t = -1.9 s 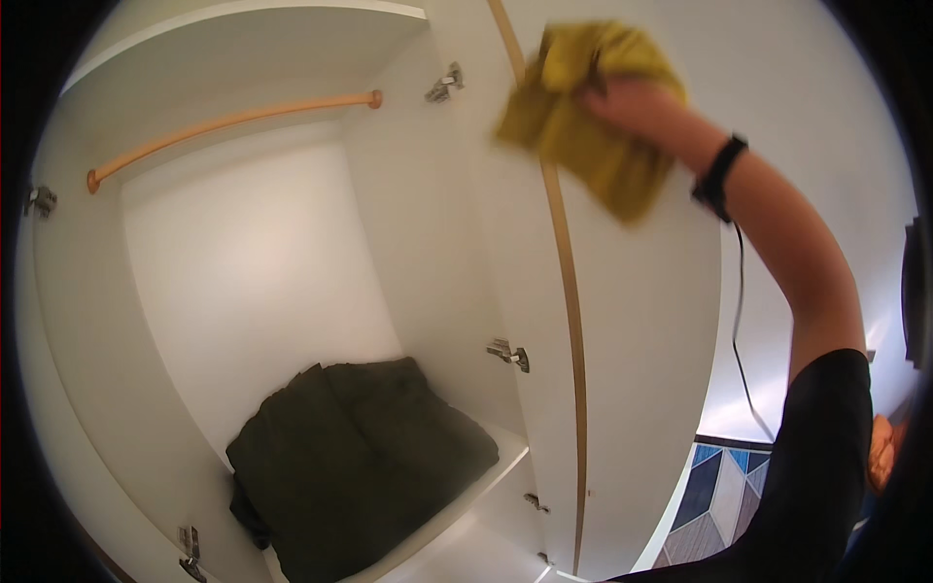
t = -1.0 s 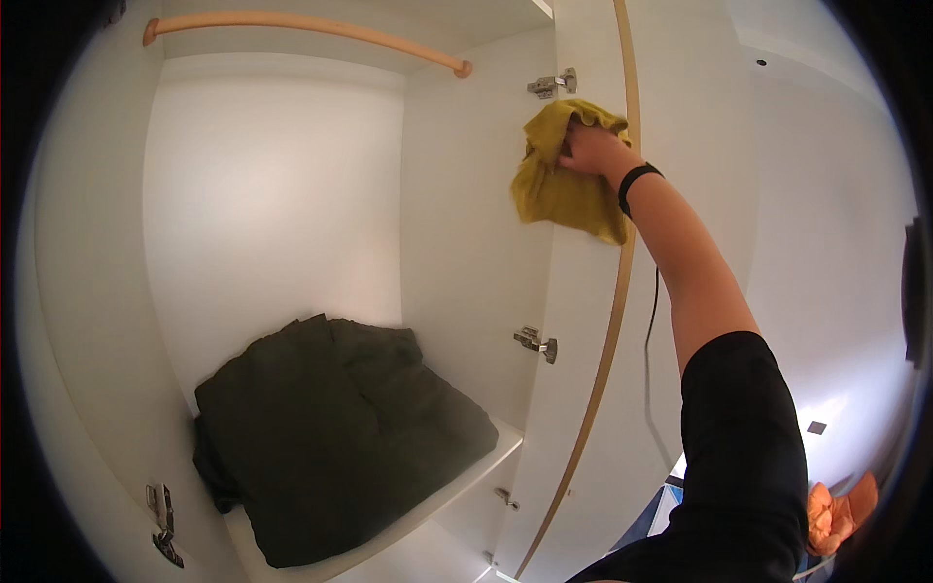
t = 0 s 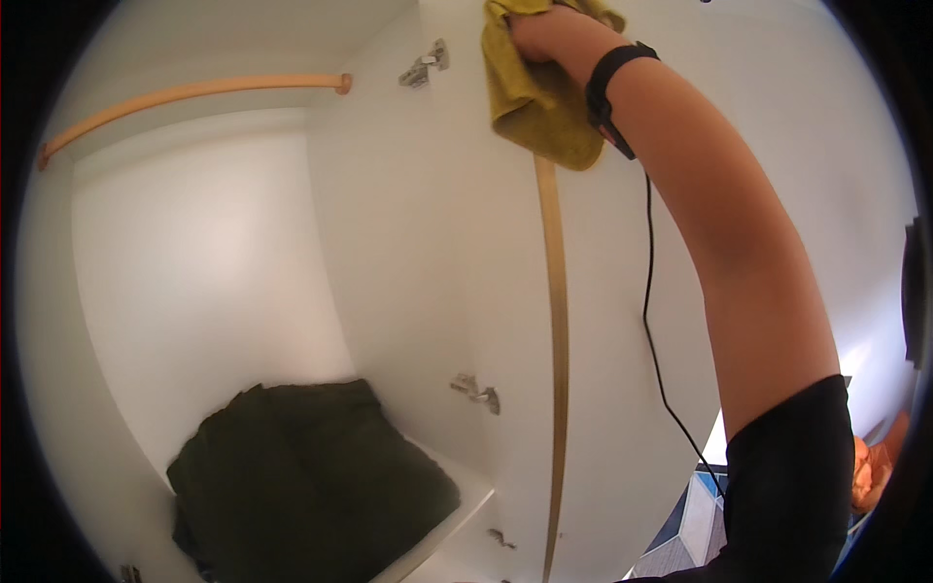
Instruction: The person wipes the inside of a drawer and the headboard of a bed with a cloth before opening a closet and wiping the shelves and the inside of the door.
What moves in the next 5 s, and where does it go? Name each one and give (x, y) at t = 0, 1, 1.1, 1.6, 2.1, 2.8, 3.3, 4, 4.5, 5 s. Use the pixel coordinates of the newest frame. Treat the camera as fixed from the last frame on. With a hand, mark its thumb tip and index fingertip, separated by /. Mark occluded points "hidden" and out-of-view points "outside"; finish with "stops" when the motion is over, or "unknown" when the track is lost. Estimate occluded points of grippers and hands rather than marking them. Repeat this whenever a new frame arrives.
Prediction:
yellow cloth: (542, 85) (490, 51) (487, 40) (573, 24) (578, 17) (500, 34) (424, 83) (423, 85) (379, 115) (335, 115)
left hand: outside (529, 535)/(528, 530) (525, 534)/(525, 530) (507, 537)/(515, 532) (533, 532)/(528, 533) (524, 528)/(527, 528) (515, 531)/(521, 530) (512, 529)/(518, 528) (509, 516)/(516, 515) (486, 505)/(493, 503)
right hand: (520, 44)/(534, 41) (444, 16)/(462, 7) (444, 11)/outside outside outside (442, 1)/outside (387, 64)/(412, 42) (384, 79)/(408, 56) (364, 101)/(378, 84) (315, 78)/(324, 67)

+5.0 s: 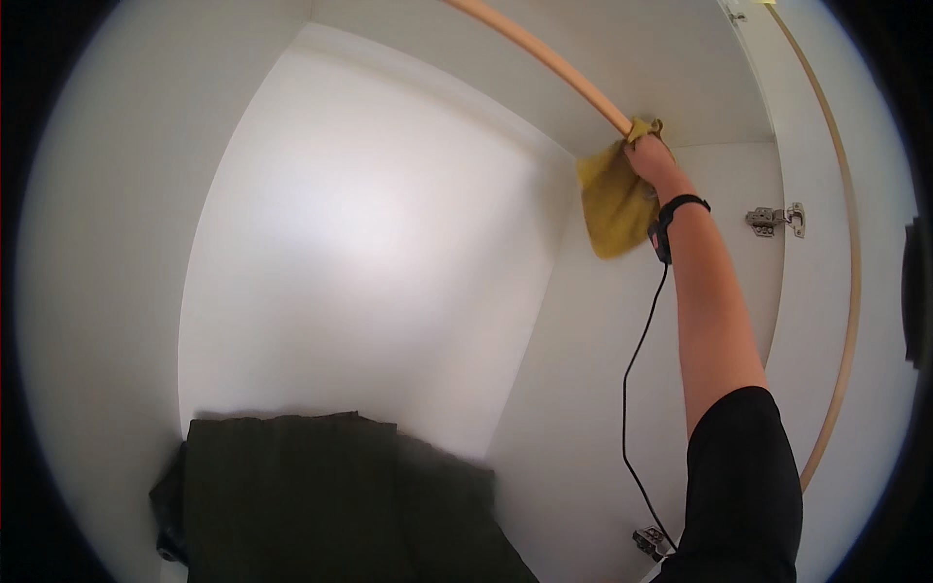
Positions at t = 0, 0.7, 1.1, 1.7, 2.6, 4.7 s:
yellow cloth: (618, 192) (543, 126) (653, 127) (553, 145) outside hidden
right hand: (620, 141)/(628, 137) (543, 82)/(552, 67) (621, 131)/(622, 117) (553, 67)/(564, 66) unknown

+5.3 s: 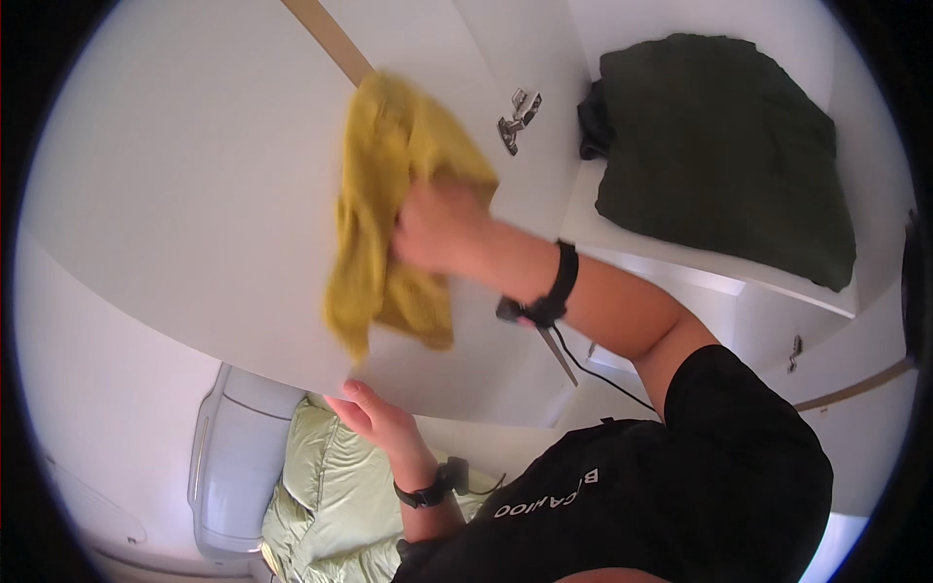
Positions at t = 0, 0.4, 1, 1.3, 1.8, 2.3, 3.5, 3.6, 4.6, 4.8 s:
yellow cloth: (394, 204) (409, 217) (447, 214) (284, 41) outside outside (582, 308) (611, 312) (816, 494) (812, 491)
white closet door with gold stripe: (863, 415) (863, 415) (863, 415) (863, 415) (863, 415) (863, 415) (863, 415) (863, 415) (862, 447) (863, 441)
white closet door with gold stripe: (270, 204) (245, 213) (226, 135) (205, 172) (222, 160) (237, 147) (382, 168) (382, 168) (440, 261) (439, 263)
left hand: (347, 380)/(328, 352) (345, 396)/(326, 373) (384, 388)/(364, 366) (398, 404)/(386, 397) (393, 389)/(379, 384) (386, 391)/(369, 387) (384, 332)/(367, 332) (384, 330)/(366, 329) (393, 339)/(399, 330) (395, 340)/(402, 332)
right hand: (377, 217)/(373, 164) (383, 259)/(368, 217) (412, 225)/(400, 202) (226, 81)/(211, 77) unknown

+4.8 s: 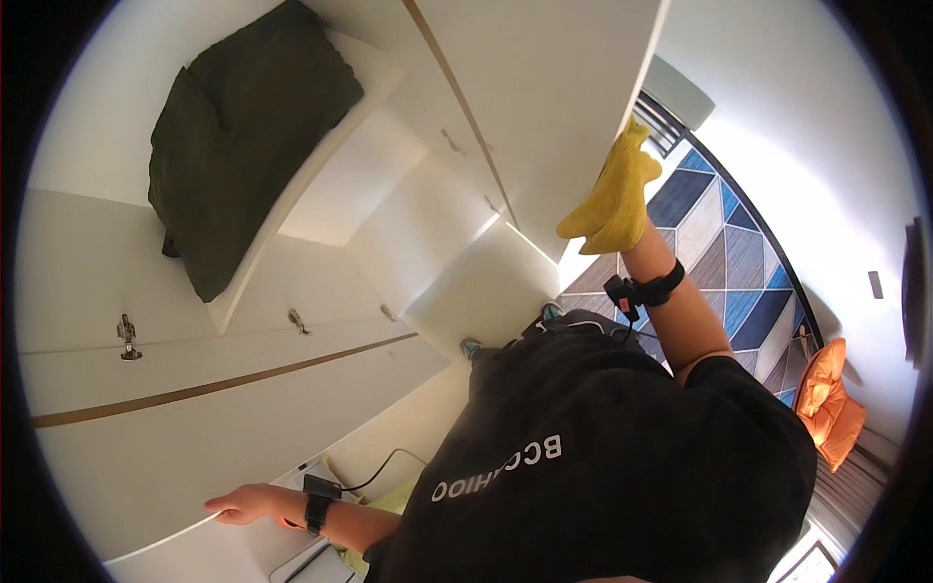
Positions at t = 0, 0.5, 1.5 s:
yellow cloth: (612, 197) (600, 171) (589, 195)
white closet door with gold stripe: (539, 95) (540, 85) (558, 77)
right hand: (559, 162)/(576, 121) (566, 145)/(573, 115) (561, 180)/(564, 161)

